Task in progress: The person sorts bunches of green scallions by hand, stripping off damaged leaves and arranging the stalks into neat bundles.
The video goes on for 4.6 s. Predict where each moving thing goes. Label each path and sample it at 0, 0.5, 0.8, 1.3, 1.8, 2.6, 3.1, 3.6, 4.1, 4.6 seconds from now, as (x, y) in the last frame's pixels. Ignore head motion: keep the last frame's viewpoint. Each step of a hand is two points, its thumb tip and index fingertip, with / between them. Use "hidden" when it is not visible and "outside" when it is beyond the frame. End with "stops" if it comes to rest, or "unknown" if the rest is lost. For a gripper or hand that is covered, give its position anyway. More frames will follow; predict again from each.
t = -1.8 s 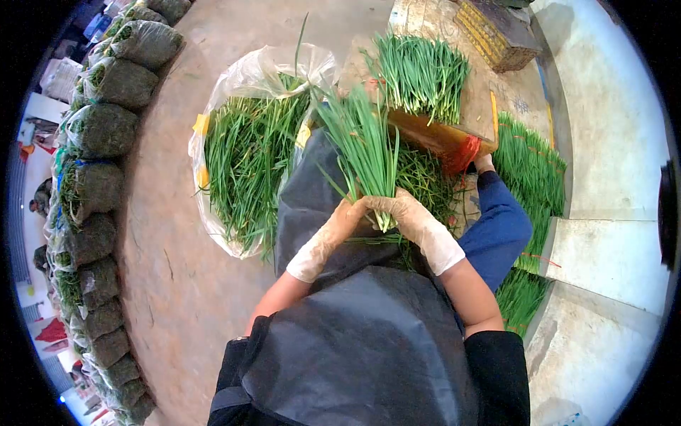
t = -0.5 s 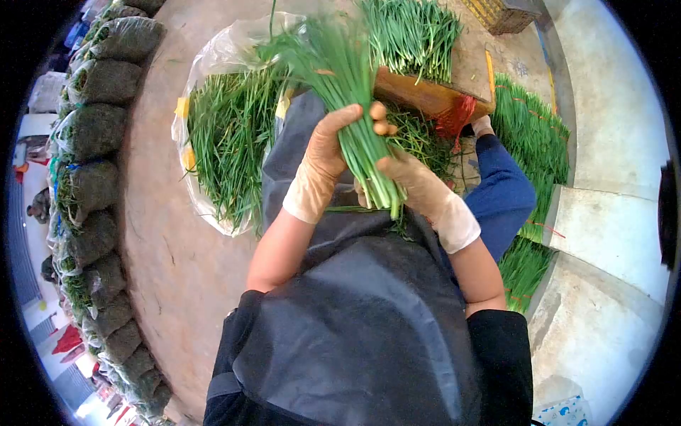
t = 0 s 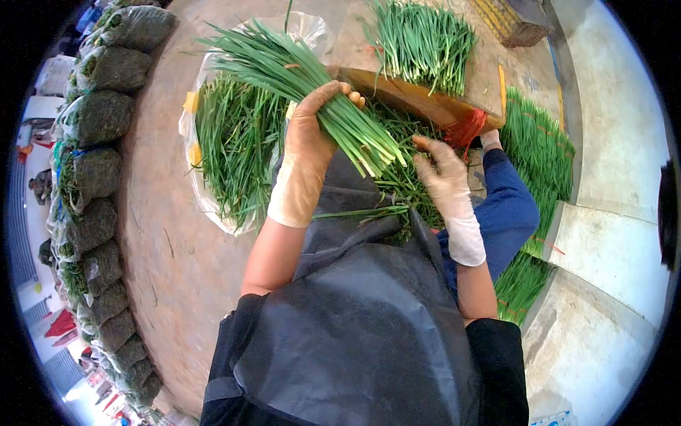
bunch of green scallions: (316, 94) (295, 98) (297, 90) (277, 93) (271, 100) (288, 100) (298, 103) (321, 93) (308, 124) (304, 126)
left hand: (333, 86)/(337, 79) (315, 87)/(313, 74) (319, 86)/(315, 73) (286, 88)/(293, 66) (276, 106)/(287, 71) (318, 98)/(315, 79) (334, 112)/(330, 96) (360, 139)/(362, 114) (347, 182)/(354, 174) (330, 177)/(351, 160)
right hand: (417, 163)/(419, 144) (415, 168)/(417, 156) (385, 139)/(391, 115) (413, 147)/(418, 143) (400, 158)/(402, 156) (363, 151)/(370, 143) (450, 159)/(441, 160) (367, 168)/(379, 137) (347, 146)/(365, 120) (440, 148)/(428, 141)

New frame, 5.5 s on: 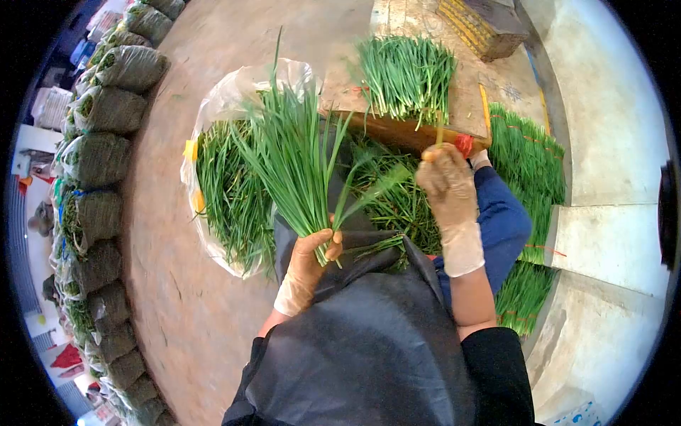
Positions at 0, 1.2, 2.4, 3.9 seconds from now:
bunch of green scallions: (298, 174) (303, 183) (284, 190) (321, 205)
left hand: (325, 234)/(332, 220) (320, 265)/(327, 257) (302, 258)/(311, 252) (314, 253)/(318, 274)
right hand: (430, 158)/(420, 160) (380, 178)/(371, 162) (384, 230)/(375, 209) (391, 199)/(400, 183)

